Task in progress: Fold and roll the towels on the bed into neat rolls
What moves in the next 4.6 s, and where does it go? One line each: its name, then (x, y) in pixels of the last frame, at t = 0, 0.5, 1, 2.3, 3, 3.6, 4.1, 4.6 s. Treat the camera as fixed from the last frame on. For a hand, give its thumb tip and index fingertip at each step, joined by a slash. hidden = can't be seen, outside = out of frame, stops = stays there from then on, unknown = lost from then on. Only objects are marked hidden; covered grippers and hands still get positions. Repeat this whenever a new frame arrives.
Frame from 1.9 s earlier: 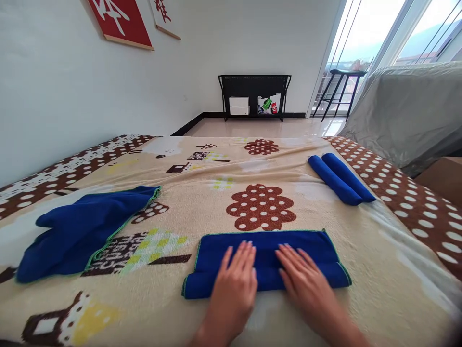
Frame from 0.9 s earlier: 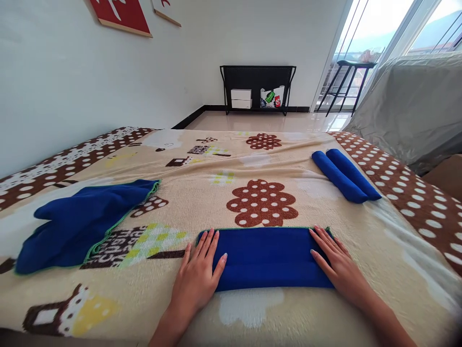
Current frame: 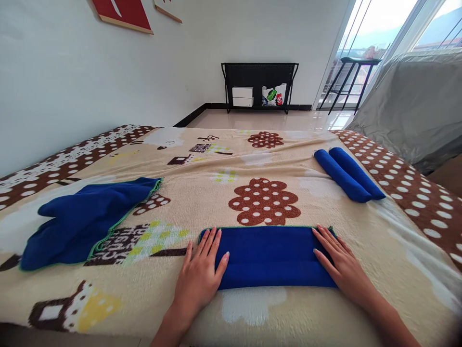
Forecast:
blue towel with green trim: (269, 256) (269, 256) (269, 257) (269, 247) (267, 244) (267, 244) (268, 243) (267, 229)
left hand: (226, 255)/(222, 231) (226, 255)/(222, 232) (207, 287)/(222, 268) (256, 271)/(267, 250) (225, 252)/(224, 232) (223, 252)/(224, 230) (203, 255)/(218, 244) (257, 240)/(267, 223)

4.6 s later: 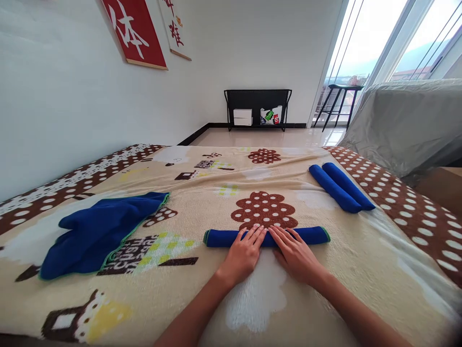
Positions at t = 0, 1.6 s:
blue towel with green trim: (267, 237) (302, 230)
left hand: (258, 248)/(267, 231) (248, 291)/(247, 267)
right hand: (282, 249)/(270, 231) (371, 184)/(355, 165)

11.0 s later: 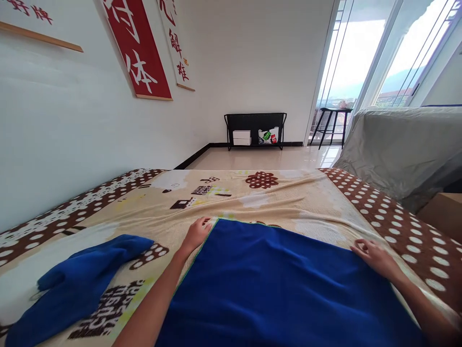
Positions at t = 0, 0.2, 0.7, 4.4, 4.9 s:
blue towel with green trim: (282, 287) (283, 282) (278, 273) (281, 300) (273, 287)
left hand: (213, 226)/(211, 220) (228, 220)/(225, 215) (215, 214)/(212, 211) unknown
right hand: (355, 248)/(356, 246) (350, 259)/(349, 253) (344, 238)/(346, 240) unknown

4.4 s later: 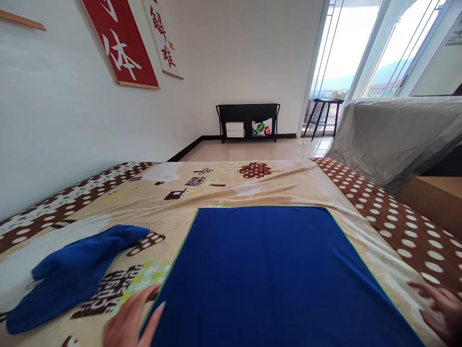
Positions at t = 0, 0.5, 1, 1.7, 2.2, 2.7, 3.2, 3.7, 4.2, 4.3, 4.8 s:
blue towel with green trim: (273, 275) (266, 266) (266, 264) (264, 266) (264, 266) (267, 266) (266, 264) (267, 266) (264, 263) (264, 265) (264, 260)

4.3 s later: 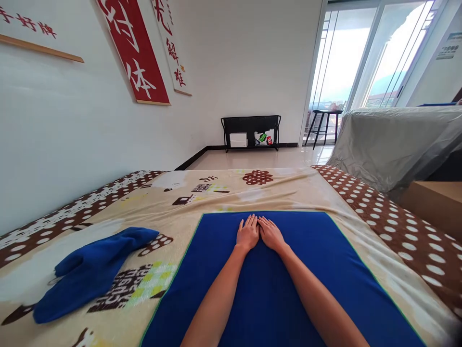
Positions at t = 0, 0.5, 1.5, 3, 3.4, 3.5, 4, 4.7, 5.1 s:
blue towel with green trim: (267, 270) (267, 262) (273, 274) (309, 265) (285, 213) (280, 216) (269, 186) (273, 259) (273, 264)
left hand: (261, 228)/(259, 218) (212, 222)/(210, 215) (169, 307)/(173, 277) (239, 168)/(238, 168) (187, 150)/(182, 148) (181, 153)/(176, 151) (193, 161)/(189, 161) (203, 302)/(200, 293) (198, 310)/(191, 304)
right hand: (256, 229)/(257, 220) (315, 220)/(314, 212) unknown

